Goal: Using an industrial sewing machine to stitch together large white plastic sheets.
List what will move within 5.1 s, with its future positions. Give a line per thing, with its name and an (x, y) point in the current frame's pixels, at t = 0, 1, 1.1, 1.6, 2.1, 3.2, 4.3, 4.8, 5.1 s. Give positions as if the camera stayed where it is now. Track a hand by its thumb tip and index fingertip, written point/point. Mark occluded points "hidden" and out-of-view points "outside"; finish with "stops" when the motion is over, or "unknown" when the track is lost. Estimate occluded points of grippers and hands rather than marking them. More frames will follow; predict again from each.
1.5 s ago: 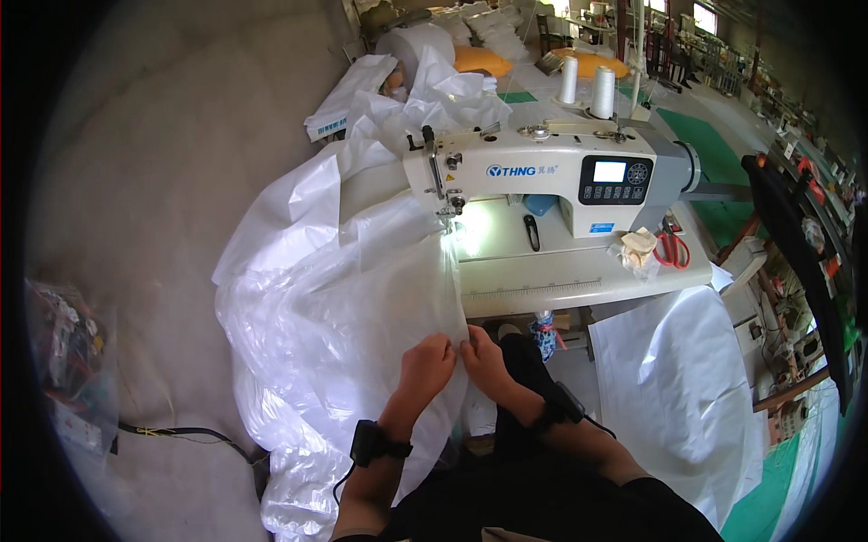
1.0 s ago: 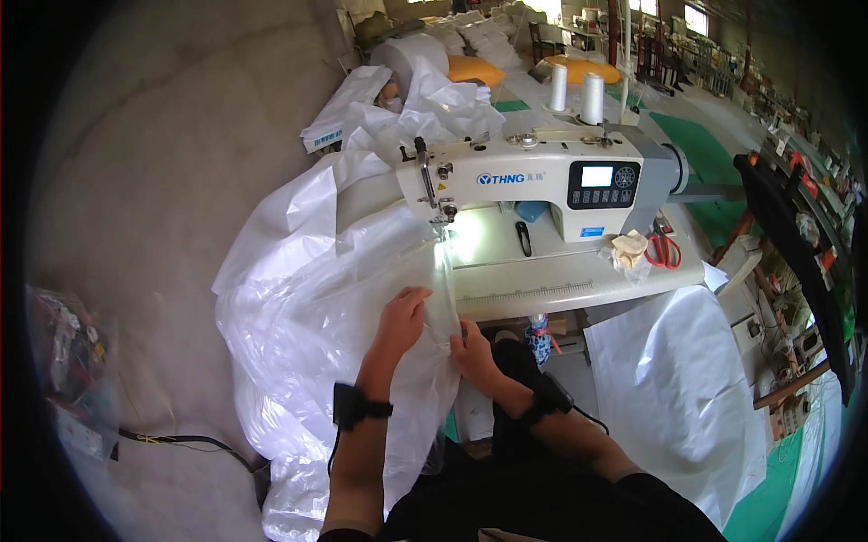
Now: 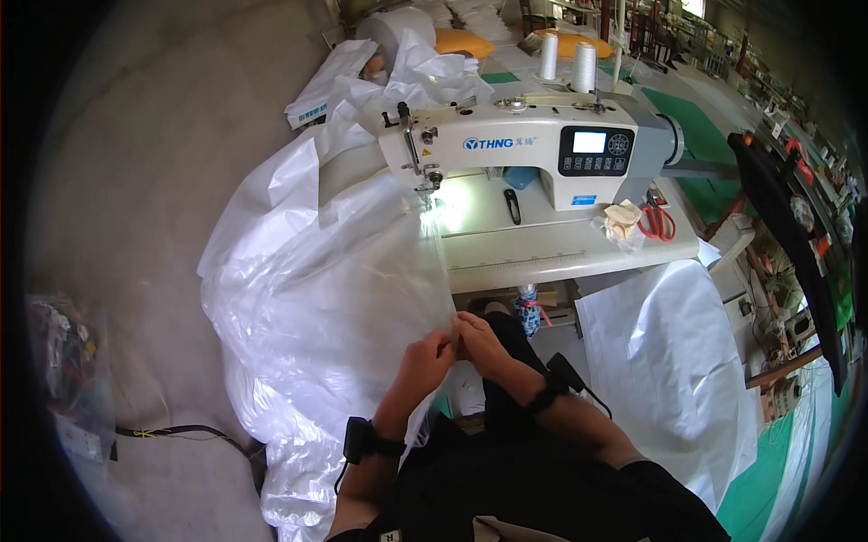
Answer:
large white plastic sheet with clear liner: (328, 278) (322, 265) (320, 261) (314, 259) (327, 277) (330, 273) (326, 250) stops
left hand: (452, 347)/(449, 343) (343, 263)/(332, 248) (343, 253)/(331, 239) (335, 233)/(323, 221) (419, 358)/(416, 352) (459, 374)/(454, 374) (447, 379)/(444, 365) (429, 363)/(426, 351) (415, 328)/(405, 307)
right hand: (453, 323)/(443, 321) (433, 280)/(438, 261) (429, 268)/(435, 249) (431, 266)/(439, 249) (442, 380)/(439, 381) (446, 329)/(450, 299) (438, 315)/(441, 277) (435, 278)/(440, 257) (444, 300)/(441, 301)

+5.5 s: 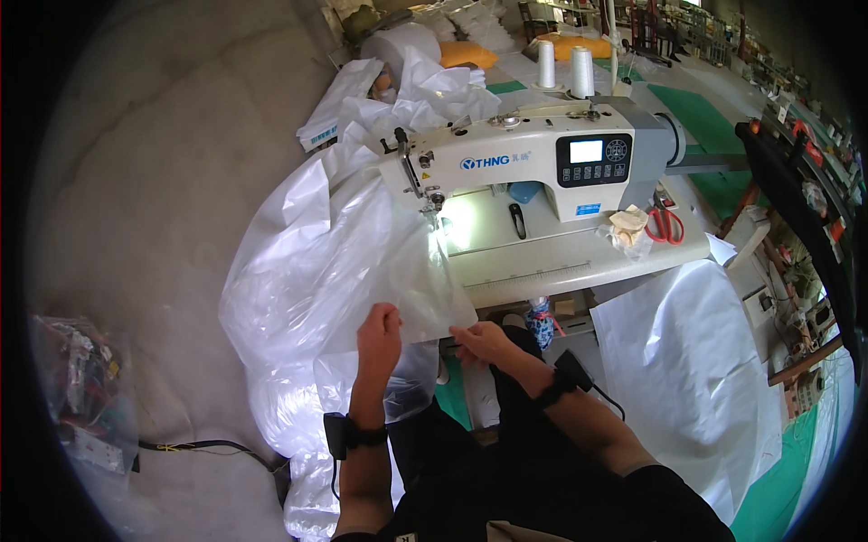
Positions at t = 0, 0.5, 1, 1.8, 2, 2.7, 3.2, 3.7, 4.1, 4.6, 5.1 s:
left hand: (395, 314)/(393, 314) (361, 333)/(345, 317) (324, 349)/(318, 355) (297, 333)/(292, 340) (296, 298)/(291, 303) (409, 325)/(401, 298) (437, 313)/(426, 308) (467, 320)/(462, 320) (379, 311)/(368, 294) unknown
right hand: (453, 333)/(456, 341) (451, 377)/(433, 383) (468, 345)/(457, 343) (479, 330)/(490, 329) (461, 307)/(469, 301) (461, 314)/(451, 312) (462, 315)/(451, 312) (456, 296)/(458, 299) (459, 305)/(462, 294) (453, 310)/(457, 300) (451, 300)/(459, 278)

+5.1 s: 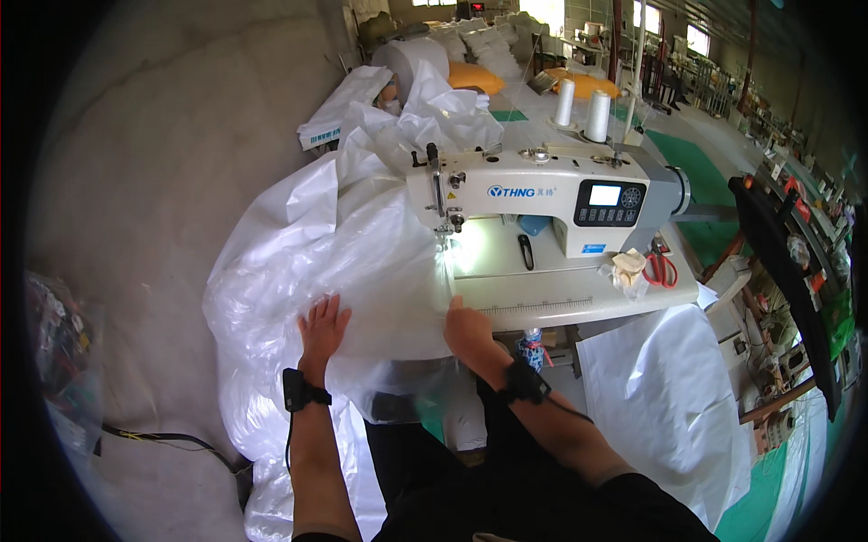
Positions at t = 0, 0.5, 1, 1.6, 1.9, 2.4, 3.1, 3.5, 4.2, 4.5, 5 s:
large white plastic sheet with clear liner: (325, 287) (322, 272) (325, 251) (328, 250) (327, 249) (329, 243) (317, 251) (322, 251) (317, 254) (319, 258) (322, 249)
left hand: (347, 314)/(334, 298) (348, 292)/(336, 277) (353, 260)/(342, 248) (407, 320)/(400, 290) (393, 292)/(387, 289) (395, 255)/(396, 252) (345, 322)/(338, 306) (303, 280)/(307, 271) (276, 354)/(278, 346) (348, 333)/(352, 321) (432, 285)/(445, 276)
right hand: (452, 322)/(461, 301) (449, 320)/(452, 296) (449, 290)/(449, 267) (439, 295)/(455, 301) (444, 266)/(445, 274) (436, 267)/(436, 258) (451, 278)/(449, 273) (452, 281)/(449, 272) (454, 280)/(451, 271) (456, 289)/(451, 273) (460, 281)/(466, 272)

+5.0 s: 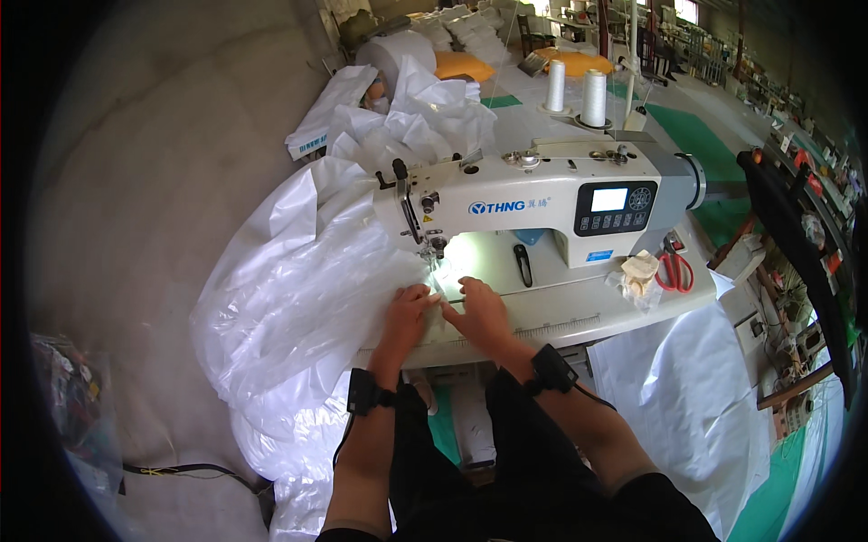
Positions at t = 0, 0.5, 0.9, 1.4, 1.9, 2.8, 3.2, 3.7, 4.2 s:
left hand: (423, 308)/(436, 297) (424, 306)/(436, 297) (423, 313)/(428, 298) (416, 295)/(418, 282) (426, 287)/(423, 286) (426, 279)/(422, 278) (423, 295)/(432, 280) (417, 291)/(428, 277) (404, 285)/(407, 268)
right hand: (451, 304)/(457, 293) (446, 305)/(448, 301) (455, 315)/(453, 308) (450, 302)/(441, 293) (444, 292)/(441, 292) (441, 275)/(445, 277) (445, 274)/(448, 281) (454, 286)/(445, 280) (453, 283)/(447, 273)

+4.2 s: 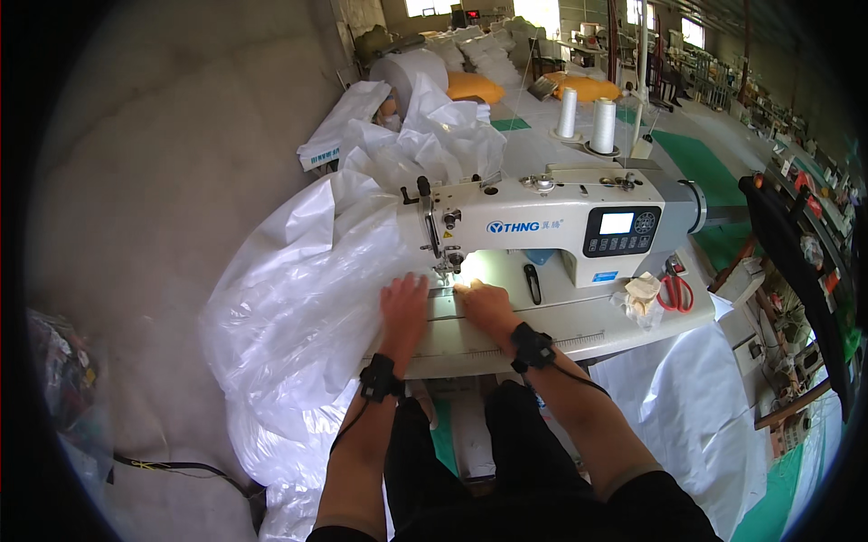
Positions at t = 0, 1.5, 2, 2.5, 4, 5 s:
large white plastic sheet with clear liner: (309, 295) (354, 358) (300, 368) (319, 383) (332, 389) (328, 393)
left hand: (417, 297)/(421, 281) (276, 385)/(289, 370) (168, 475)/(169, 453) (265, 457)/(256, 442) (370, 350)/(358, 326) (427, 387)/(419, 390)
right hand: (465, 298)/(459, 287) (531, 445)/(522, 421) (415, 448)/(416, 452) (383, 435)/(379, 428) (435, 464)/(428, 469) (442, 407)/(445, 407)

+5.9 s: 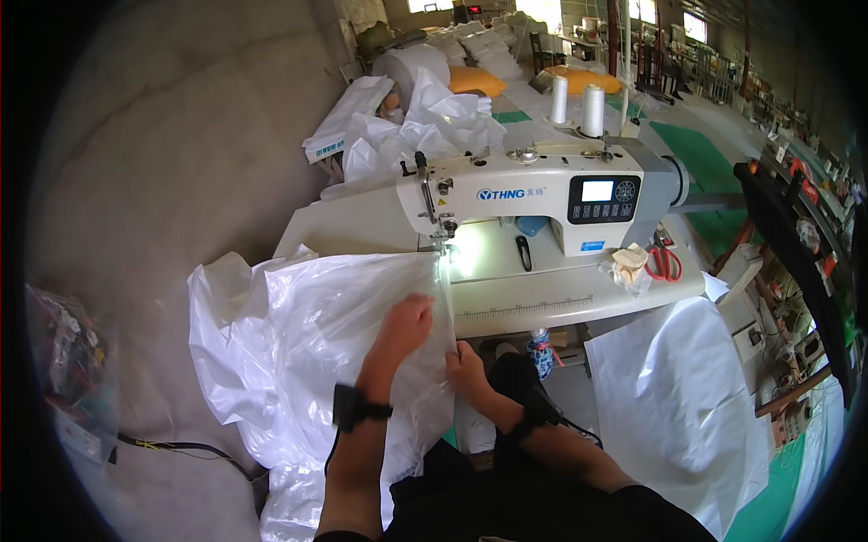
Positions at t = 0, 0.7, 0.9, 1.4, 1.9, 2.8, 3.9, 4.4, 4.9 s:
large white plastic sheet with clear liner: (330, 355) (327, 345) (327, 335) (327, 310) (330, 306) (340, 328) (324, 335) (326, 352) (332, 355)
left hand: (431, 315)/(435, 307) (361, 328)/(352, 312) (355, 311)/(344, 296) (362, 266)/(349, 255) (367, 303)/(360, 290) (364, 340)/(360, 329) (266, 497)/(265, 495) (374, 441)/(358, 421) (409, 395)/(409, 394)
right hand: (449, 353)/(450, 347) (452, 351)/(452, 324) (453, 336)/(453, 315) (446, 289)/(451, 282) (415, 386)/(419, 388) (434, 439)/(429, 439) (378, 416)/(364, 420) (413, 476)/(405, 475) (435, 394)/(433, 395)

